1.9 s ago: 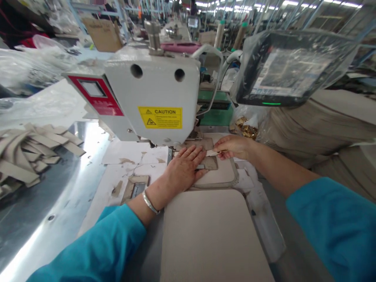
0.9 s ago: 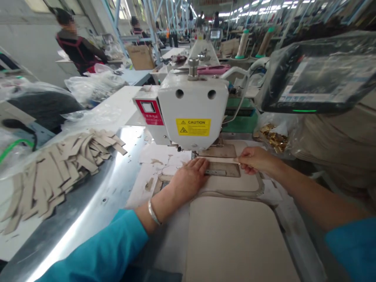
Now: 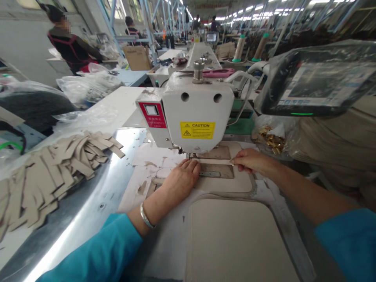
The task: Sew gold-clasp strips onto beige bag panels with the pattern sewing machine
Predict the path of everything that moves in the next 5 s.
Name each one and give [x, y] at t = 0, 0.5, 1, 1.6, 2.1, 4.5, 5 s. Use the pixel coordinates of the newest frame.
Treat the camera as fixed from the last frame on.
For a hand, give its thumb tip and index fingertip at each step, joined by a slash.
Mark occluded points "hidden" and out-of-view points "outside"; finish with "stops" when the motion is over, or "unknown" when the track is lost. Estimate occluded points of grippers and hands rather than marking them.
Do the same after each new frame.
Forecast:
beige rounded bag panel: [222, 168] [204, 167] [191, 164] [206, 163] [222, 164] hidden hidden
narrow beige strip: [213, 161] [196, 160] [182, 157] [199, 157] [214, 158] hidden hidden
gold metal clasp: [234, 162] [217, 162] [202, 158] [220, 159] [235, 159] hidden hidden
left hand: [197, 174]/[199, 170] [182, 175]/[183, 169] [169, 172]/[170, 164] [185, 172]/[188, 162] [194, 175]/[195, 162] unknown
right hand: [232, 162]/[235, 165] [215, 161]/[219, 164] [201, 160]/[203, 162] [217, 158]/[220, 160] [232, 158]/[236, 161] outside/[373, 148] [338, 119]/[329, 112]

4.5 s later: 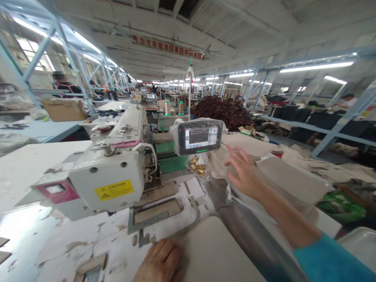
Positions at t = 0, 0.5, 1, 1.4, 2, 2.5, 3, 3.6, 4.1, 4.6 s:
beige rounded bag panel: [214, 257] [214, 257] [214, 257] outside [225, 224] [174, 206] [166, 210] [165, 209] stops
right hand: [232, 171]/[228, 167] [215, 153]/[211, 150] [217, 174]/[213, 169] [216, 245]/[213, 220] [221, 191]/[221, 190] [178, 180]/[175, 179] [198, 239]/[187, 223] [195, 246]/[184, 227] [196, 239]/[188, 223] [195, 213]/[188, 206]

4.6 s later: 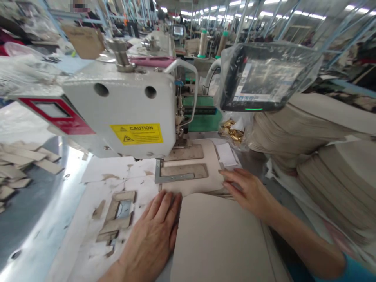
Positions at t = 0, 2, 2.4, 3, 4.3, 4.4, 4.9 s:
beige rounded bag panel: [191, 167] [186, 173] stops
narrow beige strip: hidden hidden [107, 188] [162, 182] [187, 163] stops
gold metal clasp: hidden [221, 131] [232, 145] [200, 169] hidden hidden hidden
right hand: [226, 181]/[218, 172] [214, 127]/[214, 127] [231, 141]/[227, 140] [202, 174]/[194, 169] [200, 158]/[205, 161] [201, 158]/[208, 157] [196, 162]/[207, 164]

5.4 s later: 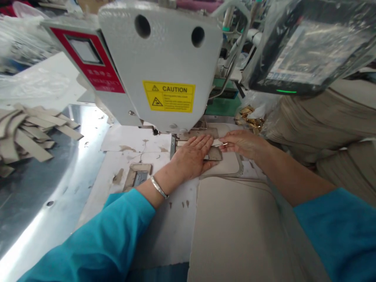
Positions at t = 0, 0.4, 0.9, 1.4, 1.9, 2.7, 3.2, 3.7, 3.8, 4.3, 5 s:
beige rounded bag panel: [213, 153] [213, 153] [213, 153] [212, 150] [213, 148] [171, 150] [162, 143] [192, 143] [197, 142] [208, 144] [236, 136]
narrow beige strip: [200, 143] [200, 144] [200, 144] [201, 144] [202, 145] [172, 144] [164, 139] [189, 139] [194, 140] [199, 140] [222, 135]
gold metal clasp: [226, 144] [225, 145] [224, 146] [223, 144] [224, 145] [196, 144] [188, 140] [211, 141] [215, 142] [222, 141] [252, 124]
left hand: [216, 163]/[212, 139] [216, 161]/[213, 140] [217, 161]/[215, 143] [204, 161]/[200, 145] [189, 159]/[190, 149] [156, 159]/[156, 152] [150, 153]/[151, 146] [169, 155]/[171, 150] [172, 156]/[174, 151] [204, 180]/[203, 171] [225, 203]/[223, 180]
right hand: [217, 141]/[224, 139] [218, 142]/[224, 139] [216, 145]/[223, 144] [217, 144]/[223, 146] [223, 144]/[224, 147] [194, 144]/[198, 146] [186, 140]/[189, 141] [208, 141]/[211, 143] [212, 141]/[215, 142] [219, 141]/[222, 142] [242, 133]/[246, 132]

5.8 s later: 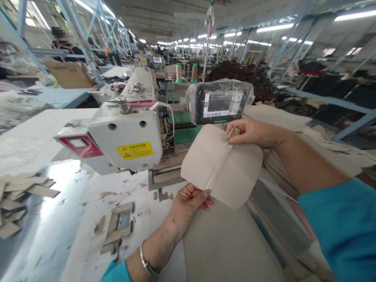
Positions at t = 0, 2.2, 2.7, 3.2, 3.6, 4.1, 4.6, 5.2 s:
beige rounded bag panel: [222, 166] [225, 154] [210, 158] [222, 166] [223, 166] [231, 170] hidden hidden
beige rounded bag panel: [223, 247] [223, 247] [223, 247] [223, 247] [223, 247] [223, 247] [223, 247] [191, 279]
narrow beige strip: [219, 167] hidden [211, 156] [222, 163] [223, 164] [232, 169] hidden hidden
gold metal clasp: [234, 132] hidden [235, 134] [236, 129] [236, 130] [244, 133] hidden hidden
left hand: [212, 190]/[205, 196] [224, 193]/[230, 185] [202, 174]/[207, 170] [220, 189]/[217, 189] [221, 189]/[219, 187] [231, 197]/[229, 195] [246, 238]/[229, 197] [188, 225]/[191, 213]

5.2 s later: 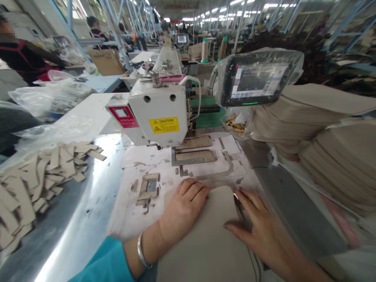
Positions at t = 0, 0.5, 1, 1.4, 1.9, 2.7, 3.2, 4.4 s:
beige rounded bag panel: [207, 239] [206, 230] [220, 154] [201, 153] [197, 152] [199, 151] [199, 152] [201, 156]
left hand: [206, 198]/[210, 189] [204, 197]/[209, 187] [200, 192]/[204, 179] [194, 192]/[191, 175] [197, 185]/[197, 179] [197, 186]/[197, 179] [197, 186]/[197, 178] [192, 191]/[190, 182]
right hand: [231, 219]/[231, 191] [240, 216]/[235, 213] [238, 145]/[237, 147] [215, 142]/[215, 142] [228, 175]/[221, 169] [232, 170]/[225, 169] [234, 173]/[223, 170] unknown

